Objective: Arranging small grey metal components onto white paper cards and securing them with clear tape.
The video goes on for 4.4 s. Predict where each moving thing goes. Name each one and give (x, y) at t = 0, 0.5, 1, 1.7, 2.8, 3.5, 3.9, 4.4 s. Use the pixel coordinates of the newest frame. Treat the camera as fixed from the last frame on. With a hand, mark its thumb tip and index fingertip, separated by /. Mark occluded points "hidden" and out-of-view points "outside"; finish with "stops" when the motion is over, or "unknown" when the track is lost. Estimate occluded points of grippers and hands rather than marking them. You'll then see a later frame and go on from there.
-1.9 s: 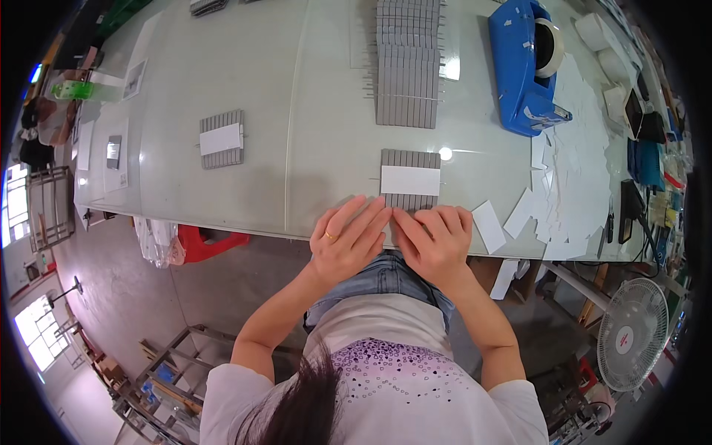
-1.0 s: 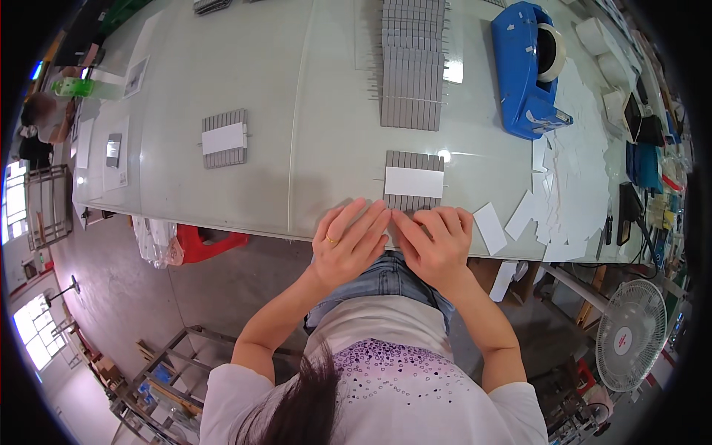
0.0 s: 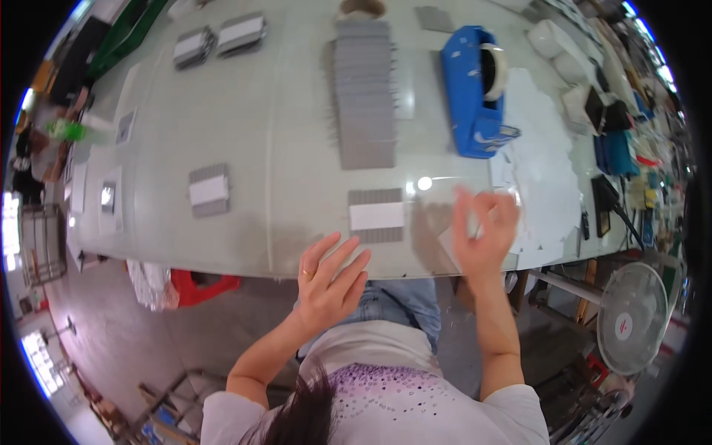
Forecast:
strip of clear tape: hidden (495, 140) (500, 175) (422, 232) (384, 278) (388, 259) (387, 260) (377, 238)
left hand: (360, 268)/(369, 251) (483, 167)/(490, 166) (488, 143)/(491, 146) (405, 217)/(398, 203) (361, 290)/(357, 283) (382, 268)/(380, 269) (383, 269)/(381, 270) (353, 255)/(346, 257)
right hand: (464, 205)/(462, 192) (501, 141)/(503, 142) (508, 184)/(510, 184) (431, 238)/(434, 232) (410, 275)/(417, 272) (394, 264)/(399, 261) (394, 264)/(397, 262) (398, 251)/(407, 248)

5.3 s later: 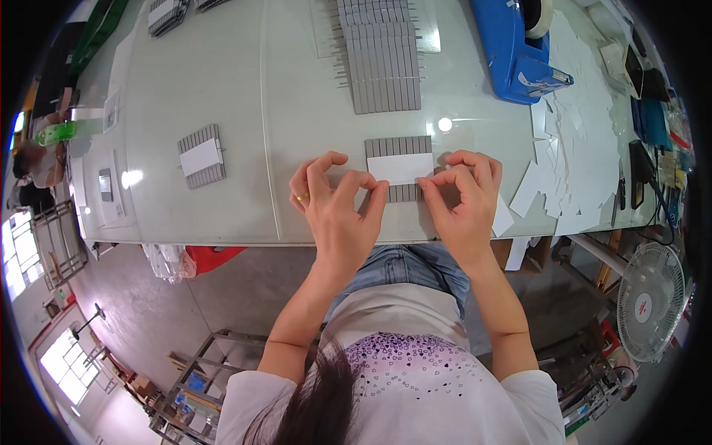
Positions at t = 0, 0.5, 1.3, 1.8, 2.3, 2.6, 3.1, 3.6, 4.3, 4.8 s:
grey metal strip panel with white card: (399, 169) (399, 169) (398, 166) (397, 168) (384, 247) (208, 154) stops
left hand: (378, 188)/(370, 190) (368, 188)/(354, 176) (363, 215)/(370, 186) (388, 208)/(376, 163) (372, 255)/(376, 237) (201, 173)/(199, 151) (225, 188)/(214, 155) (402, 181)/(392, 183) (402, 180)/(389, 185) (406, 178)/(394, 182)
right hand: (426, 182)/(438, 185) (433, 181)/(446, 176) (396, 218)/(389, 185) (434, 210)/(432, 179) (490, 212)/(483, 181) (481, 203)/(472, 172) (477, 193)/(469, 166) (468, 186)/(461, 166) (459, 184)/(453, 170) (457, 179)/(457, 166)

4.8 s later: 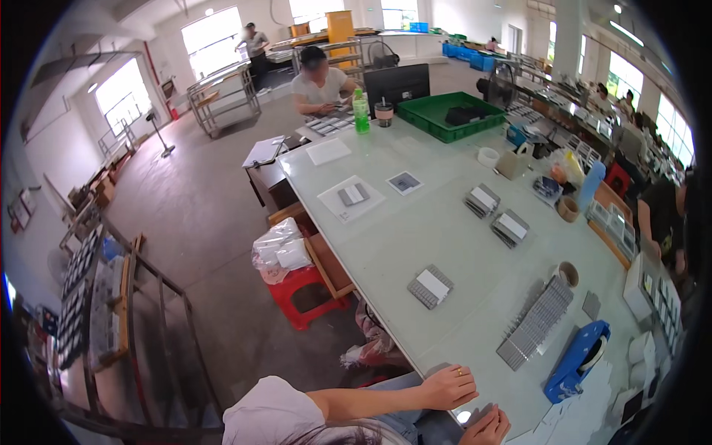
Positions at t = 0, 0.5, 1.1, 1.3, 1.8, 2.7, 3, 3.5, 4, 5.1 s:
left hand: (475, 395)/(469, 393) (477, 394)/(470, 391) (470, 400)/(464, 398) (462, 395)/(459, 395) (461, 395)/(456, 397) (494, 332)/(496, 330) (493, 334)/(494, 332) (494, 336)/(494, 334) (493, 335)/(494, 333) (522, 391)/(529, 380)
right hand: (496, 413)/(497, 410) (496, 411)/(498, 409) (489, 419)/(493, 411) (481, 418)/(487, 410) (505, 429)/(516, 421) (526, 365)/(527, 365) (526, 367)/(527, 366) (525, 366)/(526, 365) (526, 364)/(527, 363) (535, 360)/(538, 362)

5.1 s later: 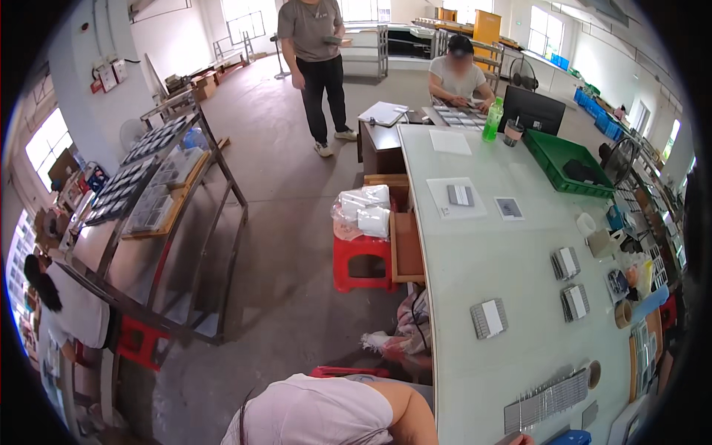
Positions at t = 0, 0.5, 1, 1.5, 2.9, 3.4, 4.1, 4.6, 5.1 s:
left hand: outside outside outside (509, 399)/(511, 395) (508, 396)/(509, 394) (505, 402)/(507, 399) (510, 405)/(511, 402) stops

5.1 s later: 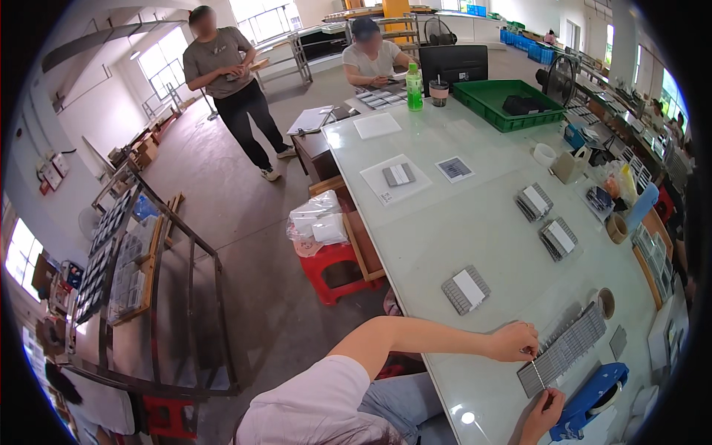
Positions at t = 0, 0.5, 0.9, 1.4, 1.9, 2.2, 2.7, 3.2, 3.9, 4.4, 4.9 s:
grey metal strip panel: (537, 375) (537, 373) (538, 374) (537, 374) (538, 375) (539, 373) (519, 399) (495, 414) stops
white paper card: hidden hidden hidden hidden hidden hidden hidden hidden outside outside (466, 441)
left hand: (527, 362)/(527, 359) (528, 361)/(527, 358) (529, 361)/(526, 359) (528, 361)/(526, 359) (528, 361)/(528, 358) (529, 360)/(528, 358) (508, 385)/(508, 383) (472, 394)/(475, 391) (459, 403)/(472, 400) (470, 428)/(498, 408) (460, 432)/(491, 411)
right hand: (549, 394)/(550, 396) (549, 393)/(550, 394) (548, 393)/(549, 392) (548, 391)/(550, 392) (549, 392)/(550, 393) (551, 393)/(551, 394) (529, 419)/(528, 421) (492, 433)/(495, 433) outside outside outside

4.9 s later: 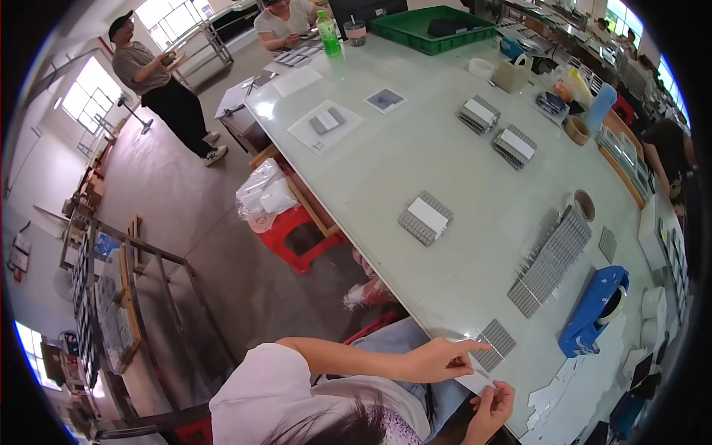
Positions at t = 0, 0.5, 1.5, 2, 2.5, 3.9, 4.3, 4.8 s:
white paper card: (476, 380) (478, 381) (496, 351) (494, 348) (492, 348) (503, 350) stops
strip of clear tape: hidden hidden hidden hidden hidden (566, 363) (527, 383) (468, 377)
left hand: (466, 373)/(492, 345) (471, 372)/(496, 343) (454, 345)/(471, 338) (453, 343)/(470, 337) (450, 346)/(471, 336) (577, 345)/(575, 344) (545, 366)/(545, 357) (457, 368)/(454, 362)
right hand: (490, 388)/(494, 385) (493, 387)/(494, 388) (505, 359)/(504, 360) (501, 356)/(500, 358) (504, 359)/(504, 359) (565, 373)/(566, 374) (533, 388)/(533, 388) (478, 380)/(478, 384)

